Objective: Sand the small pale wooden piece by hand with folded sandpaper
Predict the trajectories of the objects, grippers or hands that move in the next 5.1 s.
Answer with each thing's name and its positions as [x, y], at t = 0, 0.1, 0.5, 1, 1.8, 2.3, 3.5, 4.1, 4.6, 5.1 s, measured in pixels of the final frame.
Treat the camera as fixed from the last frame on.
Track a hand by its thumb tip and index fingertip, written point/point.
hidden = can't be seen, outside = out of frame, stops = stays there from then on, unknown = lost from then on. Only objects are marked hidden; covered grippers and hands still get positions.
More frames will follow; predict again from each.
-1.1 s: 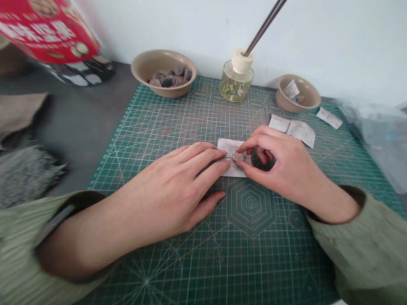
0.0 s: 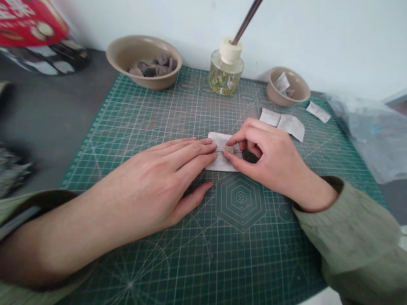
small pale wooden piece: [228, 150] [228, 149] [228, 150] [231, 148] [232, 151] [230, 147] [230, 147] [226, 157] [236, 148] [219, 154]
left hand: [208, 185]/[222, 157] [207, 186]/[221, 157] [207, 185]/[220, 162] [207, 185]/[218, 161] [208, 187]/[218, 159] [207, 188]/[220, 162] [207, 184]/[217, 163] stops

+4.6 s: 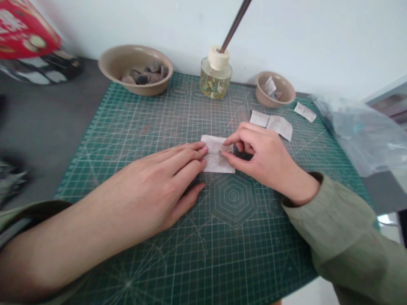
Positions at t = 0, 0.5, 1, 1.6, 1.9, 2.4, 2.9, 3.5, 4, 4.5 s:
small pale wooden piece: [226, 149] [209, 156] [211, 165] [210, 177] [207, 179] [208, 185] [205, 184] [207, 186] [210, 192] [211, 191]
left hand: [198, 188]/[207, 167] [198, 188]/[208, 167] [203, 171]/[206, 155] [205, 182]/[201, 173] [206, 185]/[199, 179] [208, 186]/[201, 179] [208, 188]/[197, 183] [208, 190]/[200, 186] [210, 198]/[201, 192] [210, 193]/[201, 189]
right hand: [219, 154]/[220, 154] [214, 157]/[217, 159] [207, 193]/[212, 161] [210, 202]/[210, 171] [213, 199]/[211, 167] [217, 195]/[208, 182] [240, 204]/[210, 207] [244, 206]/[211, 208] [211, 213]/[216, 190] [209, 207]/[213, 191]

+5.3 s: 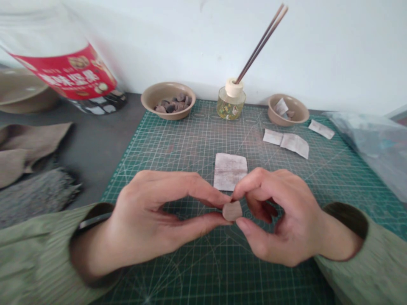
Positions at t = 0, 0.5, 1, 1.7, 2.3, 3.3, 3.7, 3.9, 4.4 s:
small pale wooden piece: [232, 211] [231, 213] [231, 213] [232, 217] [231, 220] [241, 169] [236, 171] [236, 170] [231, 171]
left hand: [231, 214]/[222, 208] [236, 219]/[224, 209] [234, 219]/[224, 211] [235, 223]/[225, 214] [233, 224]/[226, 219] [217, 187]/[226, 173] [217, 189]/[226, 169] stops
right hand: [230, 226]/[236, 210] [257, 218]/[236, 213] [266, 244]/[231, 228] [256, 255]/[234, 236] [268, 229]/[256, 236] [241, 179]/[230, 170] [236, 174]/[236, 170] [236, 173]/[236, 169] [232, 175]/[235, 174]

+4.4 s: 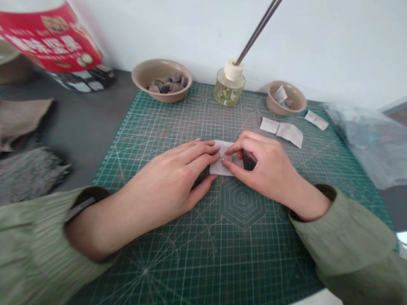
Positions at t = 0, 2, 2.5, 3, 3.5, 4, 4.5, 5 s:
small pale wooden piece: [227, 158] [220, 178] [224, 192] [226, 197] stops
left hand: [213, 177]/[221, 159] [220, 181]/[220, 180] [222, 192]/[224, 194] [224, 196]/[228, 196] [225, 199]/[228, 199] [224, 199]/[223, 199] [224, 201]/[225, 198] [226, 202]/[225, 199]

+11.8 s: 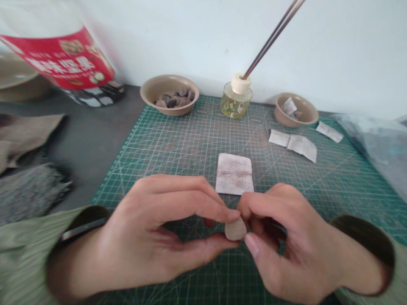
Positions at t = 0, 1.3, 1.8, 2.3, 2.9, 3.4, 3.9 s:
small pale wooden piece: [235, 229] [232, 218] [232, 216] [233, 229] stops
left hand: [240, 239]/[235, 231] [235, 232]/[240, 223] [235, 228]/[231, 223] [235, 241]/[235, 232] [236, 249]/[238, 237] [236, 248]/[236, 236] [236, 246]/[229, 233]
right hand: [244, 246]/[253, 247] [292, 262]/[244, 233] unknown

